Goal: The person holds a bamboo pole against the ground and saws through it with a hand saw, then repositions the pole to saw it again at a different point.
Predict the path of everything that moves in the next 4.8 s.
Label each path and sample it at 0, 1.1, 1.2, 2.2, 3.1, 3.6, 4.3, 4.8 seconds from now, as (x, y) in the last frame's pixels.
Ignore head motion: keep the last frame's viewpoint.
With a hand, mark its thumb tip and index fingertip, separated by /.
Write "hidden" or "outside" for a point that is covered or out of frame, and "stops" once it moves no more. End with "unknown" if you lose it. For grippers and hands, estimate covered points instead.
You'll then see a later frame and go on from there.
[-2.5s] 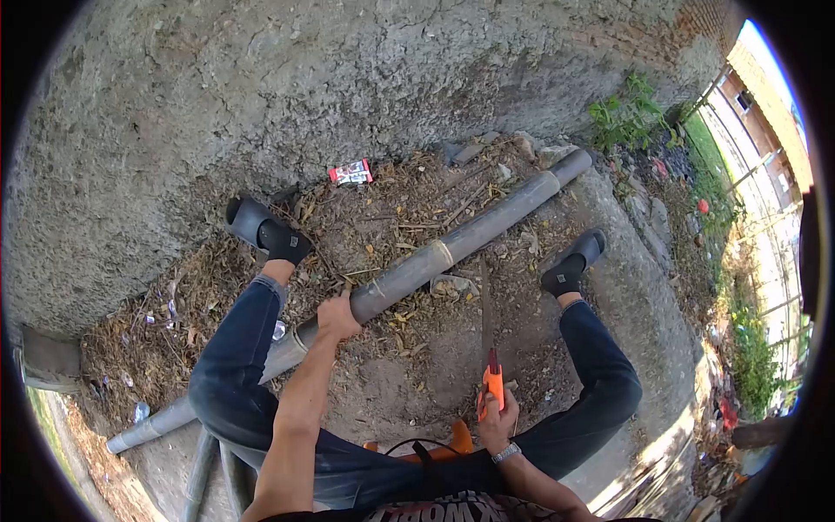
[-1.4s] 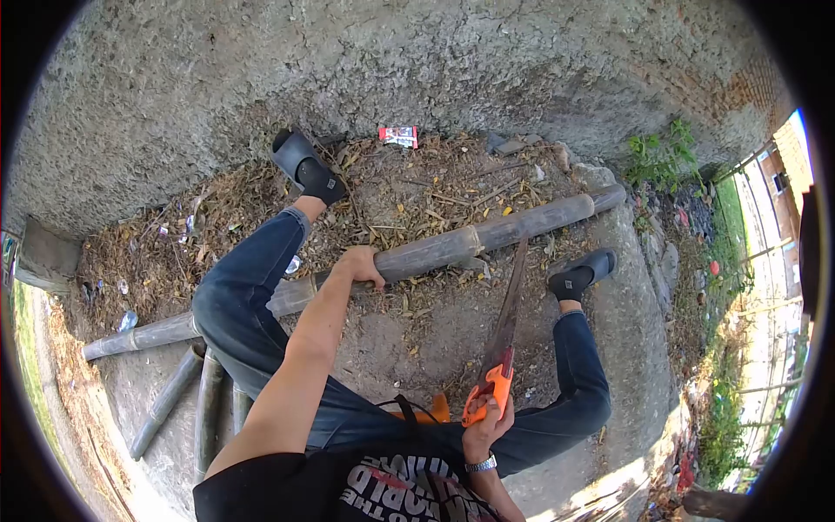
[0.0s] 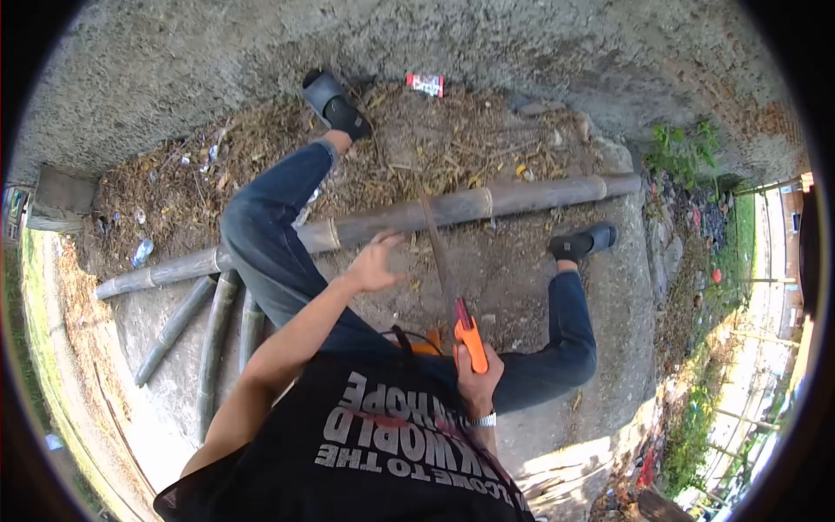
long bamboo pole: (385, 223) (398, 218) (400, 217) (392, 217) stops
hand saw with orange handle: (453, 292) (442, 273) (440, 271) (446, 258) (440, 257) (439, 242) (441, 253) (430, 226)
left hand: (399, 264)/(394, 226) (398, 247)/(391, 219) (399, 251)/(392, 224) (410, 229)/(414, 197) (410, 232)/(406, 198) stops
right hand: (462, 341)/(463, 341) (447, 315)/(453, 322) (447, 319)/(454, 326) (454, 310)/(456, 308) (453, 299)/(455, 298) (454, 291)/(456, 290) (455, 299)/(455, 295) (446, 266)/(451, 272)

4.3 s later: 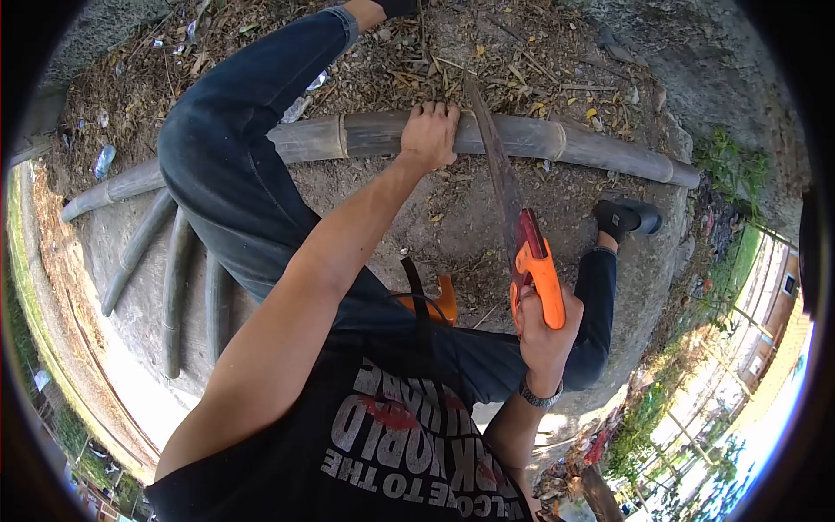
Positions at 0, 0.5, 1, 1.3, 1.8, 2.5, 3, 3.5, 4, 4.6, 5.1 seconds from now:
hand saw with orange handle: (517, 213) (508, 167) (513, 221) (507, 170) (519, 242) (517, 230) (525, 238) (527, 170) (512, 169) (509, 204) (495, 151)
right hand: (524, 289)/(523, 282) (520, 235)/(523, 245) (525, 295)/(524, 290) (515, 253)/(518, 255) (510, 307)/(515, 311) (496, 297)/(509, 281) (503, 307)/(510, 291) (497, 249)/(507, 246) (502, 247)/(509, 248) (509, 271)/(512, 276) (490, 227)/(497, 237)

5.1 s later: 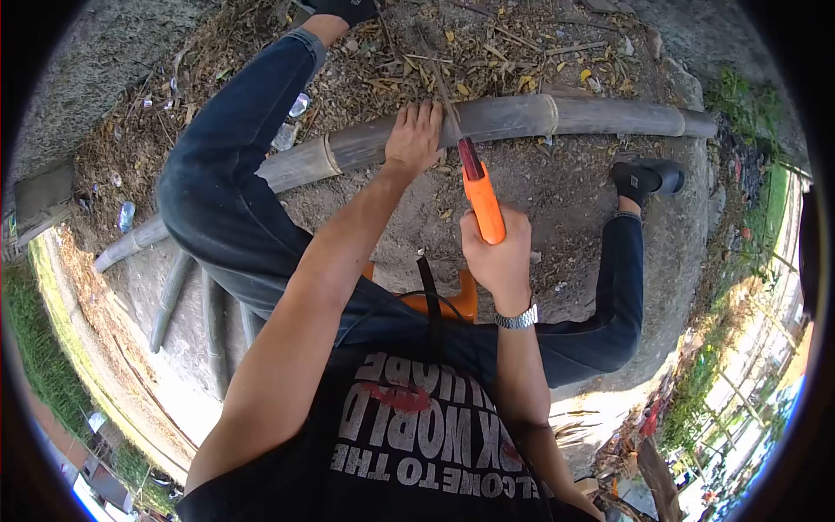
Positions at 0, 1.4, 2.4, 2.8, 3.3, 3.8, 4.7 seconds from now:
hand saw with orange handle: (466, 146) (497, 232) (480, 161) (478, 168) (494, 207) (491, 207) (484, 179)
right hand: (474, 227)/(484, 235) (494, 316)/(496, 305) (486, 242)/(491, 243) (484, 252)/(488, 250) (496, 281)/(498, 277) (487, 281)/(495, 274) (490, 285)/(493, 282)

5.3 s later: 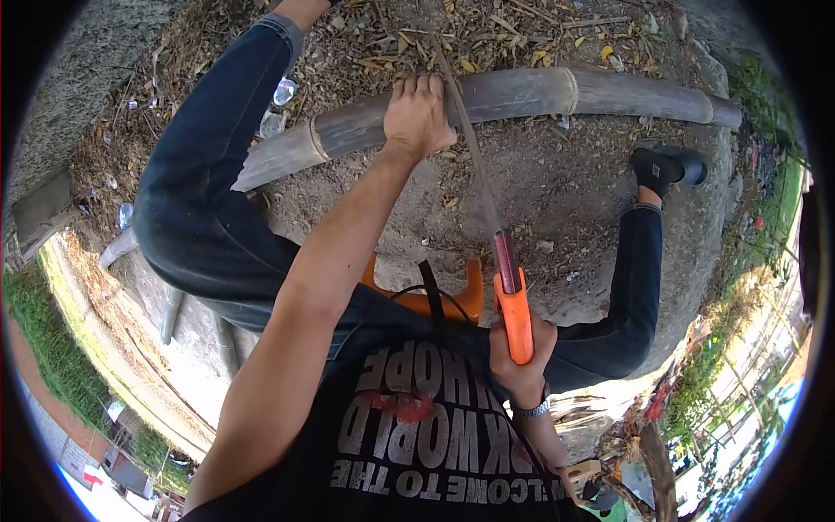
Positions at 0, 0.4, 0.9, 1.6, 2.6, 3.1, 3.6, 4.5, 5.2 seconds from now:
hand saw with orange handle: (496, 222) (500, 204) (507, 225) (494, 198) (496, 187) (483, 131) (491, 146) (509, 207) (491, 154)
right hand: (492, 313)/(497, 307) (499, 301)/(501, 291) (503, 307)/(503, 304) (488, 286)/(491, 278) (492, 277)/(492, 274) (486, 228)/(489, 226) (497, 239)/(499, 233) (506, 277)/(507, 263) (492, 231)/(501, 222)

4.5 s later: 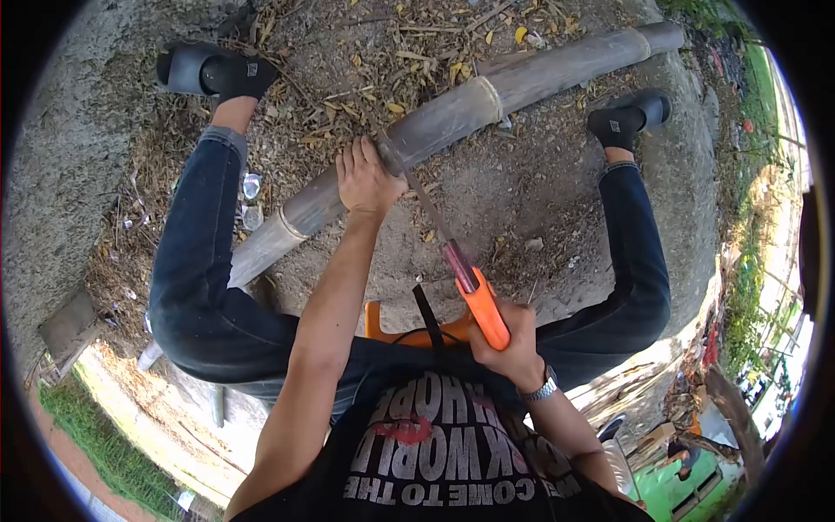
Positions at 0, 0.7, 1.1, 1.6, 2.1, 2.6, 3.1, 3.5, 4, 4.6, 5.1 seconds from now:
long bamboo pole: (365, 170) (365, 173) (361, 164) (357, 167) (354, 172) (355, 165) (357, 156) (357, 156) (354, 149) (352, 159) (360, 164)
hand saw with orange handle: (446, 238) (415, 196) (407, 141) (482, 182) (442, 220) (449, 260) (395, 174) (433, 209) (400, 189) (444, 245) (435, 176)
left hand: (398, 163)/(361, 136) (405, 161)/(361, 131) (389, 160)/(360, 125) (393, 169)/(359, 130) (389, 181)/(350, 150) (386, 168)/(343, 137) (386, 170)/(346, 139) (384, 169)/(345, 141) (384, 167)/(346, 144) (385, 170)/(346, 141) (389, 171)/(349, 132)
right hand: (464, 301)/(460, 288) (440, 263)/(446, 252) (441, 217)/(451, 217) (505, 280)/(505, 270) (471, 303)/(474, 301) (462, 327)/(466, 324) (426, 263)/(436, 261) (459, 295)/(461, 294) (433, 282)/(434, 276) (457, 311)/(457, 306) (493, 269)/(501, 256)

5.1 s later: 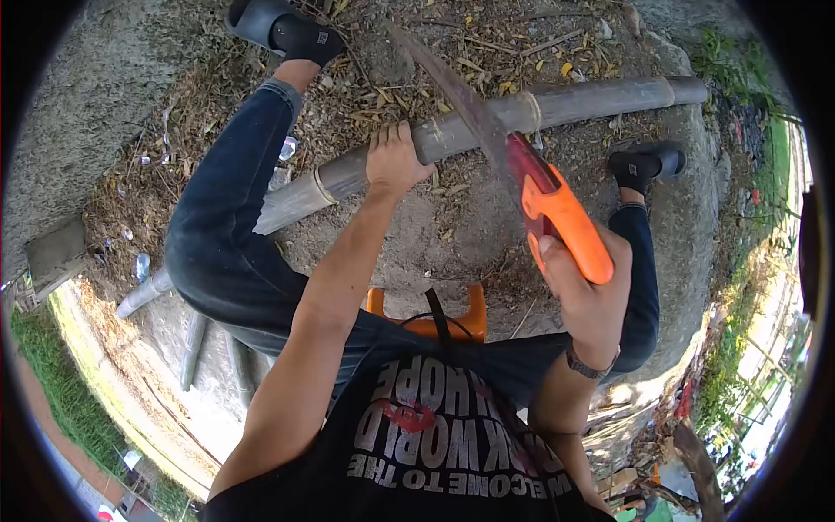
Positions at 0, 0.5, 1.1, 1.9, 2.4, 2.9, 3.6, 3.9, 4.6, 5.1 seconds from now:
long bamboo pole: (404, 149) (404, 139) (396, 152) (392, 136) (391, 139) (388, 134) (383, 123) stops
hand saw with orange handle: (506, 154) (595, 193) (506, 206) (505, 210) (493, 184) (477, 197) (463, 174) (462, 172) (454, 154) (453, 156)
left hand: (429, 162)/(402, 117) (413, 164)/(403, 125) (422, 167)/(410, 112) (417, 157)/(397, 115) (418, 156)/(395, 116) (413, 151)/(391, 108) (407, 140)/(389, 101) stops
right hand: (541, 239)/(546, 233) (597, 291)/(595, 300) (516, 301)/(515, 288) (509, 300)/(512, 289) (501, 271)/(506, 263) (490, 271)/(489, 259) (475, 241)/(471, 229) (472, 239)/(473, 225) (469, 222)/(466, 212) (463, 226)/(462, 214)

